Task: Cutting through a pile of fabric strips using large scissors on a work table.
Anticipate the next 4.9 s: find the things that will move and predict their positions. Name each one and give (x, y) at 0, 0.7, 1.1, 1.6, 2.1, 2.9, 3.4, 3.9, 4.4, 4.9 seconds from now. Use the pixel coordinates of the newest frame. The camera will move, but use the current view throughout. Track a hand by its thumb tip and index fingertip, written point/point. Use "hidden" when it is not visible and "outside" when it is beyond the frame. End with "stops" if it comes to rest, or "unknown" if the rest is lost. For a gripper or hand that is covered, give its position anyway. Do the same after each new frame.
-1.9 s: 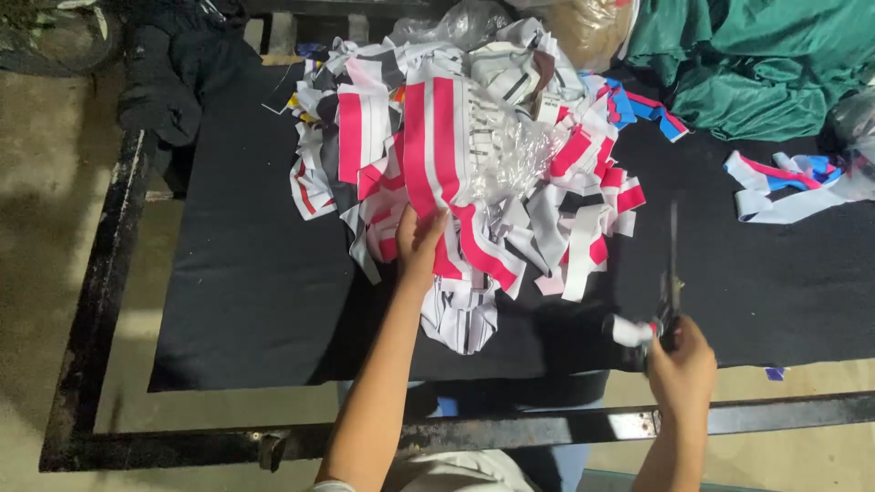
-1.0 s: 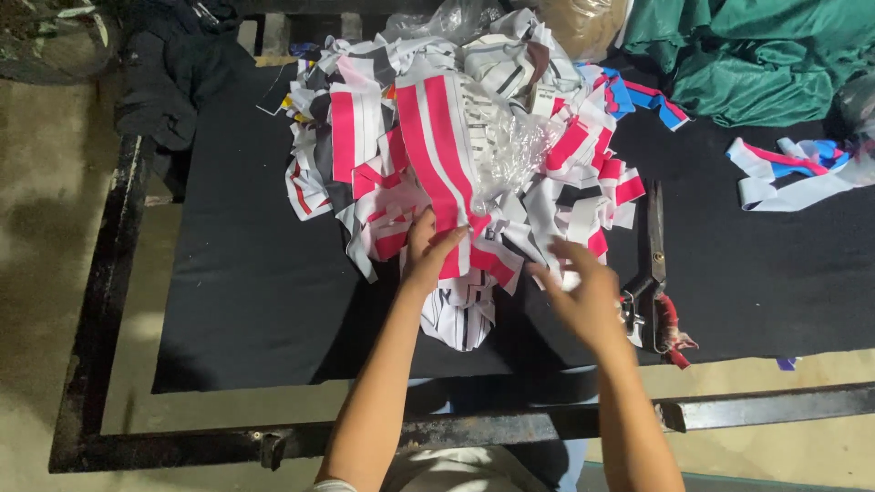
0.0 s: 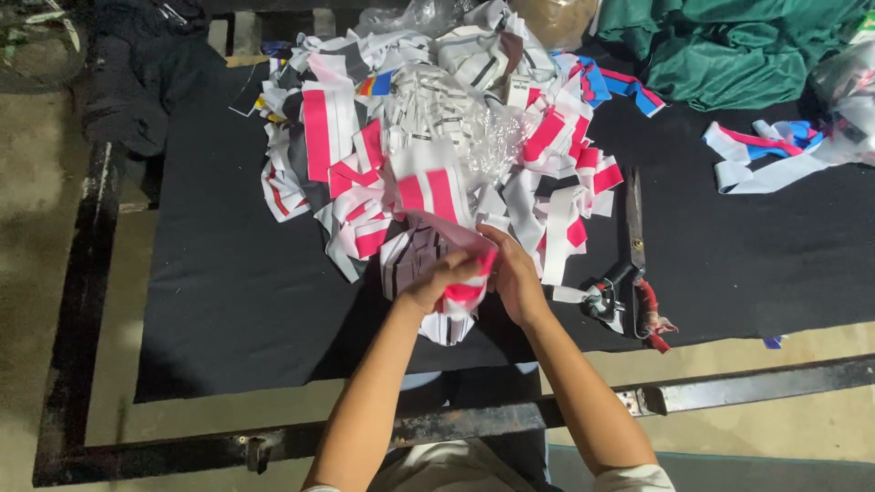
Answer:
large tailor scissors: (637, 254) (637, 254) (637, 254) (637, 254) (637, 254) (632, 243) (621, 232) stops
pink and white striped fabric strip: (448, 219) (479, 270) (529, 236) (573, 248) (426, 183) stops
left hand: (485, 262)/(494, 257) (487, 320)/(504, 309) (492, 269)/(478, 259) (465, 248)/(465, 239) (444, 234)/(440, 233) (434, 226)/(436, 233) (428, 216)/(432, 224) (401, 220)/(412, 215) (417, 215)/(420, 212) (402, 208)/(403, 207)
right hand: (511, 237)/(483, 225) (518, 243)/(496, 238) (546, 243)/(601, 210) (561, 227)/(610, 215) (455, 107)/(478, 71) (623, 261)/(644, 259) (618, 258)/(636, 262) (603, 273)/(618, 268) (595, 271)/(626, 270) (588, 275)/(619, 277)

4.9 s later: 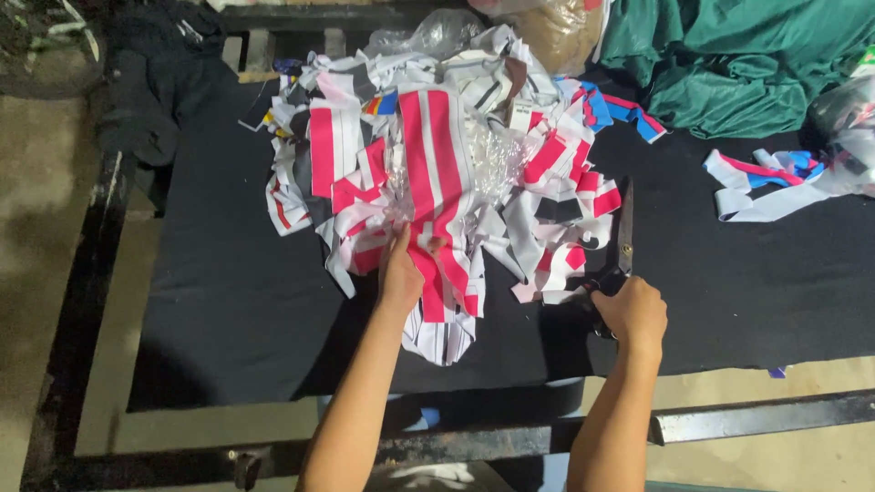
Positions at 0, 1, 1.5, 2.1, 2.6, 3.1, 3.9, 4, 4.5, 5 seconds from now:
large tailor scissors: (626, 258) (629, 259) (587, 242) (490, 342) (471, 351) (472, 353) (468, 358) (465, 358) (458, 368) (454, 357)
left hand: (407, 225)/(408, 224) (454, 234)/(448, 251) (452, 232)/(439, 256) (422, 229)/(421, 222) (422, 231)/(421, 221) (414, 227)/(424, 241) (420, 231)/(425, 229) stops
right hand: (591, 297)/(622, 300) (602, 280)/(603, 292) (559, 253)/(559, 256) (519, 398)/(479, 382) (484, 407)/(464, 392) (479, 412)/(464, 387) (475, 408)/(461, 388) (473, 407)/(459, 387) (466, 422)/(450, 402) (462, 401)/(444, 385)

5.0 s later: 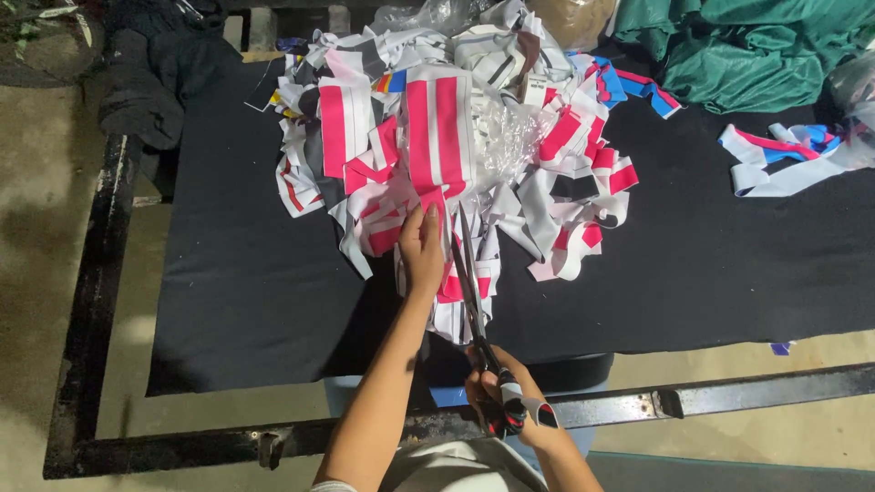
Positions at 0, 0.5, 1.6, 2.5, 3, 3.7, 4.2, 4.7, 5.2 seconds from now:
large tailor scissors: (477, 331) (473, 316) (472, 304) stops
left hand: (433, 210)/(441, 202) (432, 211)/(436, 217) (436, 212)/(425, 204) (440, 215)/(422, 209) (439, 218)/(424, 206) (436, 220)/(416, 210) stops
right hand: (485, 374)/(463, 361) (474, 366)/(459, 352) (479, 351)/(460, 345) (461, 346)/(458, 339) (462, 349)/(460, 342) stops

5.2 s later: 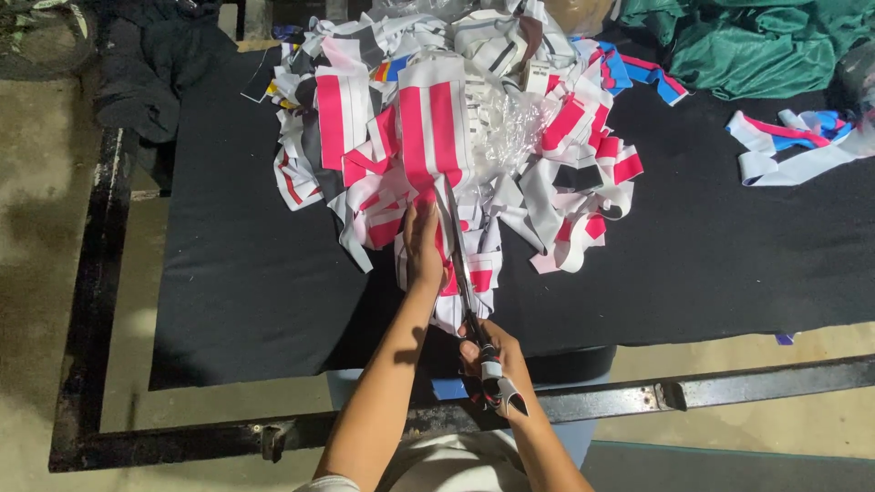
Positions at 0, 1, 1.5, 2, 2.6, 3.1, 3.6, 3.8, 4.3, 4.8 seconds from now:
large tailor scissors: (468, 301) (469, 302) (481, 326) (628, 293) (638, 249) stops
pink and white striped fabric strip: (435, 169) (432, 171) (432, 173) (422, 186) (423, 191) (453, 200) (472, 238) (482, 252) (466, 163) (484, 13)
left hand: (431, 213)/(411, 203) (428, 210)/(413, 204) (415, 208)/(409, 195) (386, 208)/(388, 237) (394, 206)/(393, 241) (467, 246)/(482, 221) (475, 272)/(484, 209) (476, 278)/(482, 221) (454, 123)/(431, 78) (488, 48)/outside
right hand: (460, 341)/(460, 343) (458, 342)/(461, 344) (483, 379)/(471, 352) (598, 342)/(603, 328) (618, 295)/(660, 273) (466, 300)/(469, 278) (540, 267)/(534, 274) (537, 253)/(533, 281) (495, 119)/(466, 114) (537, 62)/(529, 65)

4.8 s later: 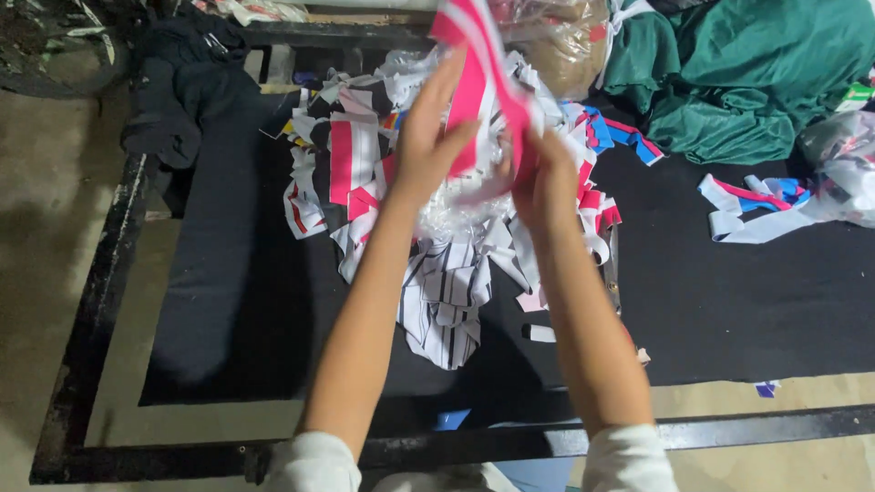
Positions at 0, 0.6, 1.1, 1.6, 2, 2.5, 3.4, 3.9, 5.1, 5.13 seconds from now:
large tailor scissors: (612, 287) (612, 287) (612, 287) (612, 287) (612, 287) (611, 276) (612, 298) (615, 294) (537, 350) (529, 355)
pink and white striped fabric strip: (481, 89) (466, 213) (454, 223) (452, 223) (453, 226) (449, 220) stops
left hand: (483, 118)/(457, 49) (450, 248)/(436, 246) (458, 247)/(452, 252) (453, 248)/(445, 241) (465, 246)/(465, 241) (446, 248)/(441, 239) (440, 250)/(431, 246) (446, 242)/(439, 244) (443, 242)/(433, 240) (442, 242)/(432, 240)
right hand: (525, 129)/(519, 131) (485, 266)/(488, 272) (492, 263)/(491, 271) (496, 266)/(499, 271) (493, 267)/(496, 272) (603, 258)/(613, 256) (594, 341)/(616, 347) (589, 341)/(619, 343) (559, 412)/(540, 407) (550, 415)/(534, 412)

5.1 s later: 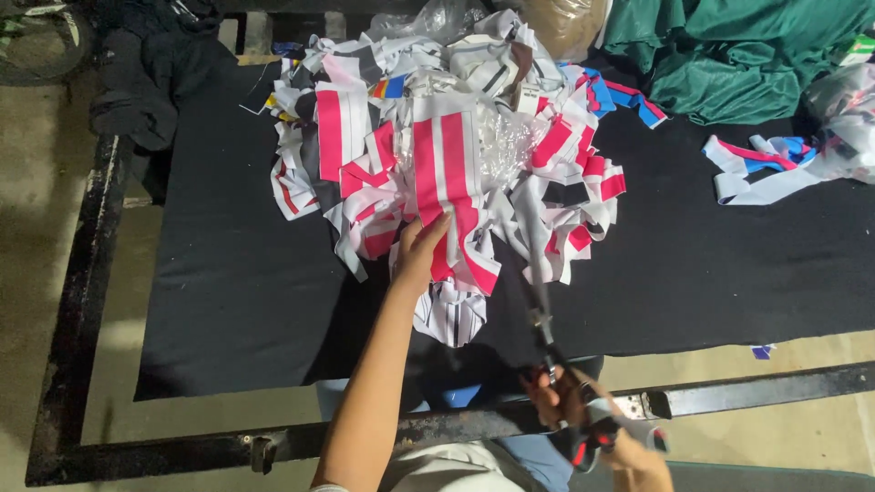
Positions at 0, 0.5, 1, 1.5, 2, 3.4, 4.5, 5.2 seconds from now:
large tailor scissors: (541, 328) (505, 348) (496, 336) (497, 347) (494, 329) (491, 299) (484, 300) (484, 303)
left hand: (446, 214)/(434, 214) (448, 218)/(447, 228) (453, 222)/(446, 214) (441, 215)/(433, 209) (447, 223)/(438, 215) (461, 234)/(472, 224) (450, 222)/(442, 209) (448, 223)/(441, 213)
right hand: (565, 388)/(548, 386) (539, 417)/(526, 393) (528, 396)/(494, 372) (529, 412)/(508, 388) (522, 391)/(491, 373) (509, 368)/(486, 356) (507, 372)/(474, 353) (521, 379)/(479, 359)

